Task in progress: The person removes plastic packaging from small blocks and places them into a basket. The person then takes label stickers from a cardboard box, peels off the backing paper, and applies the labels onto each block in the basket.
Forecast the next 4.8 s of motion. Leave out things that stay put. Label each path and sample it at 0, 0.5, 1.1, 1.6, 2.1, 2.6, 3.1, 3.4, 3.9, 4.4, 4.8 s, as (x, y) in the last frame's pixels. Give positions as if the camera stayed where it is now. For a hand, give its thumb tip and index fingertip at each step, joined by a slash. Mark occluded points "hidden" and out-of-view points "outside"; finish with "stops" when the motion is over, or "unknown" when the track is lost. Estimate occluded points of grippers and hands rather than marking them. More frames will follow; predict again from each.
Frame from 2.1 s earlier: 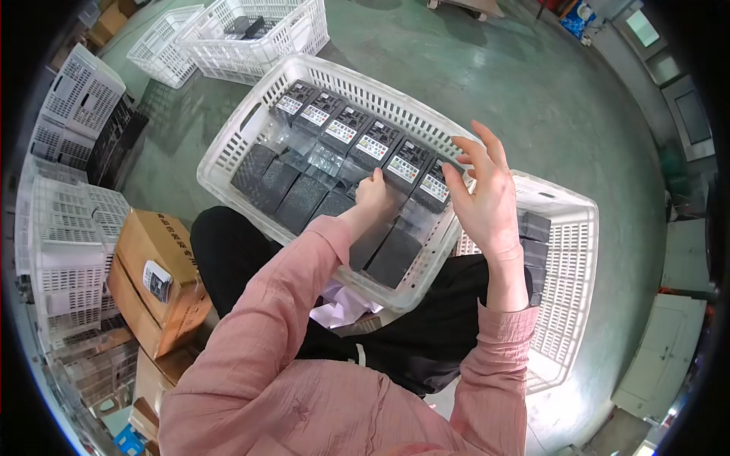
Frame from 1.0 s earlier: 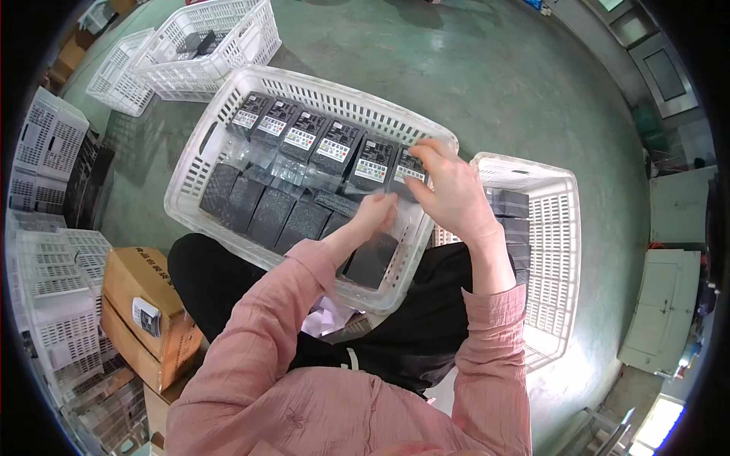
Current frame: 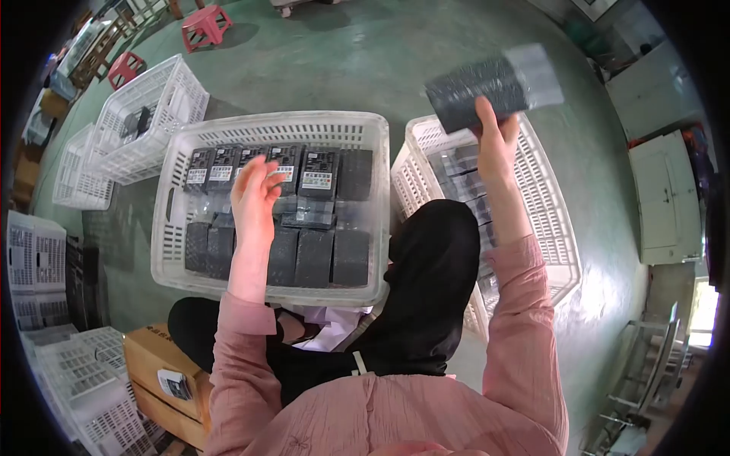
black block in clear plastic: (481, 91) (436, 173) (429, 167) stops
black block in clear plastic: (318, 176) (318, 176) (318, 173) (324, 161) (407, 145) (483, 168) (442, 194) stops
black block in clear plastic: (285, 169) (285, 169) (285, 169) (285, 169) (285, 169) (285, 169) (285, 169) (284, 171) (350, 143) (468, 162) (467, 220)
left hand: (260, 165)/(264, 157) (286, 189)/(275, 184) (310, 202)/(299, 200) (307, 167)/(306, 181) (390, 129)/(387, 152) (281, 164)/(282, 164) (265, 202)/(265, 204) (275, 196)/(277, 201) (323, 140)/(324, 161) (421, 138)/(438, 150) (252, 185)/(251, 185)
right hand: (480, 100)/(484, 96) (442, 174)/(437, 181) (417, 186)/(415, 189) (389, 155)/(391, 125) (380, 171)/(378, 134) (479, 175)/(473, 176) (423, 211)/(421, 219) (428, 214)/(429, 215) (404, 174)/(411, 118) (467, 192)/(477, 169) (464, 231)/(459, 232)

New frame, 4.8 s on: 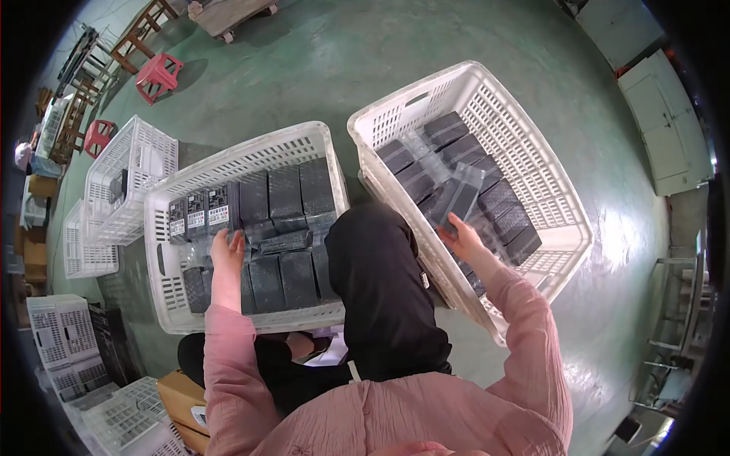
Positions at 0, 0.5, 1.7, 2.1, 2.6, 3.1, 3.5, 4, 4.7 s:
black block in clear plastic: (453, 199) hidden (434, 203) stops
black block in clear plastic: (221, 209) (226, 210) (468, 159) (464, 226) (460, 226) (456, 227) stops
black block in clear plastic: (196, 213) (196, 213) (196, 213) (196, 213) (199, 216) (210, 199) (462, 175) (473, 252) hidden
left hand: (222, 225)/(223, 224) (235, 241)/(237, 246) (230, 182)/(241, 172) (205, 243)/(209, 246) (203, 242)/(208, 243) (207, 211)/(222, 218) (210, 184)/(236, 180) (195, 251)/(204, 249) (178, 233)/(183, 235)
right hand: (450, 213)/(447, 215) (414, 223)/(420, 228) (462, 172)/(473, 166) (461, 230)/(455, 230) (450, 244)/(450, 241) (327, 217)/(318, 130) (462, 180)/(478, 160) (472, 252)/(468, 255) (471, 243)/(474, 241)

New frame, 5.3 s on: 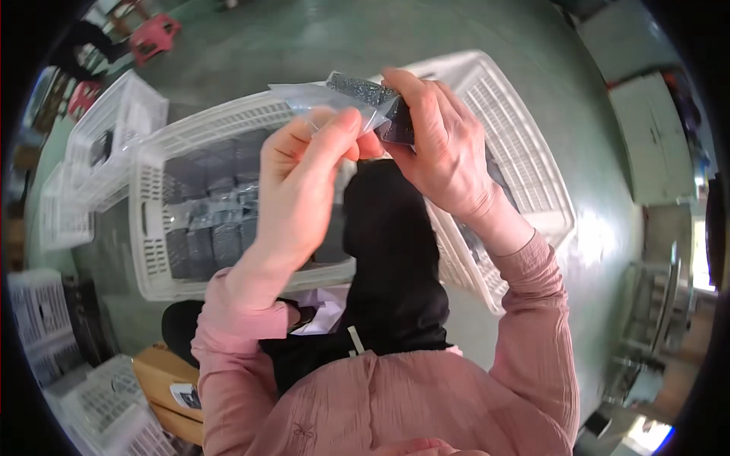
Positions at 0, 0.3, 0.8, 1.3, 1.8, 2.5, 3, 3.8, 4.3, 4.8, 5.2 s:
black block in clear plastic: (367, 107) (491, 185) (479, 248) (472, 248) hidden hidden hidden hidden hidden hidden hidden
black and white label sticker: hidden hidden hidden hidden hidden (187, 395) (185, 399) (177, 192) (181, 201) (183, 210) (183, 245)
left hand: (338, 124)/(353, 143) (272, 182)/(287, 180) (232, 215)/(238, 214) (252, 221)/(259, 222) (160, 259)/(158, 250) (190, 398)/(202, 413) (187, 400)/(191, 408) (174, 231)/(186, 227) (183, 239)/(191, 232) (188, 246)/(193, 239) (195, 248)/(199, 241)
right hand: (393, 134)/(392, 75) (489, 183)/(517, 155) (481, 245)/(483, 246) (478, 248)/(482, 235) (472, 232)/(477, 223) (213, 105)/(201, 98) (190, 199)/(176, 200) (187, 188)/(182, 173) (187, 195)/(184, 182) (191, 203)/(189, 189) (189, 243)/(192, 233)

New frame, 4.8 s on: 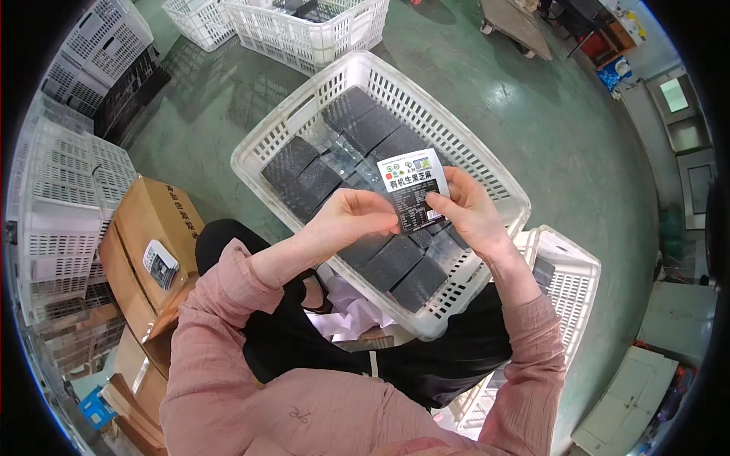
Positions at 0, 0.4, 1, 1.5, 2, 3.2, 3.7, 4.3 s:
black and white label sticker: (415, 189) (384, 211) (418, 202) (455, 192) (391, 207) (365, 237) stops
white backing paper: hidden hidden (393, 211) (380, 326) hidden hidden hidden hidden
left hand: (393, 222)/(400, 219) (394, 227)/(399, 225) (383, 233)/(386, 236) (373, 326)/(384, 311) (396, 213)/(406, 214) (359, 173)/(365, 159) (366, 180)/(373, 169) (372, 184)/(376, 173)
right hand: (430, 195)/(426, 176) (404, 224)/(404, 215) (441, 216)/(437, 221) (482, 208)/(480, 206) (409, 246)/(415, 211) (371, 234)/(377, 234) stops

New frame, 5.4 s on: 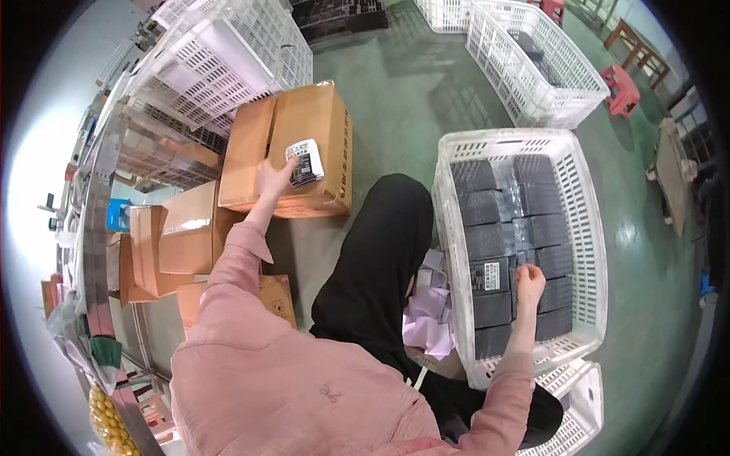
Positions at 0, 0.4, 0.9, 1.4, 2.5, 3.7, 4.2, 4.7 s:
black and white label sticker: (302, 162) (301, 162) (399, 127) (546, 284) (520, 295) (513, 276) (509, 266) (481, 241)
left hand: (295, 158)/(274, 157) (300, 169)/(287, 170) (372, 156)/(376, 161) (521, 300)/(519, 299) (507, 274)/(506, 276) (506, 305)/(504, 304) (468, 308)/(473, 294) (451, 328)/(454, 313)
right hand: (522, 264)/(521, 265) (515, 260)/(516, 259) (508, 279)/(516, 263) (544, 303)/(551, 286) (534, 312)/(531, 309) (529, 292)/(541, 277) (516, 268)/(517, 269) (486, 244)/(487, 246)

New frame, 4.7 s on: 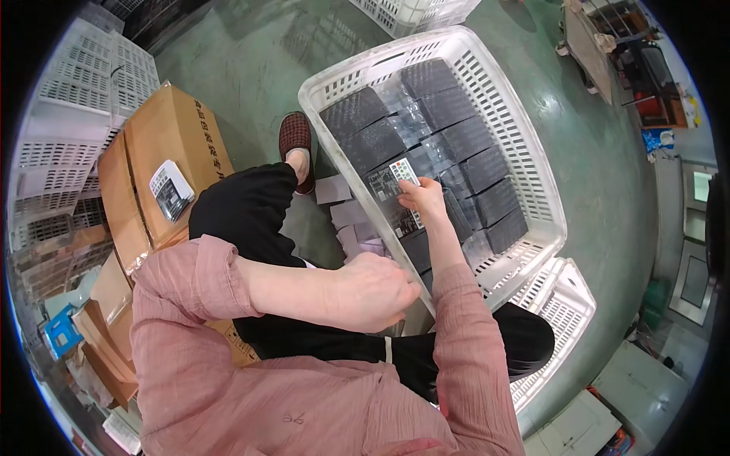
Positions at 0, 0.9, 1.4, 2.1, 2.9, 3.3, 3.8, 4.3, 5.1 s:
black and white label sticker: (171, 190) (171, 190) (166, 189) (159, 188) (464, 191) (456, 191) (452, 191) (426, 218) (425, 186)
left hand: (397, 313)/(393, 295) (396, 317)/(402, 297) (151, 142)/(141, 133) (150, 186)/(146, 191) (450, 220)/(447, 219) (440, 222)/(441, 224) (440, 228)/(440, 228) (428, 230)/(429, 231) (431, 203)/(437, 192)
right hand: (401, 181)/(403, 182) (399, 179)/(403, 183) (395, 165)/(393, 170) (433, 193)/(432, 190) (470, 212)/(472, 189) (465, 211)/(464, 187) (458, 211)/(467, 187) (452, 225)/(443, 225) (422, 237)/(447, 202)

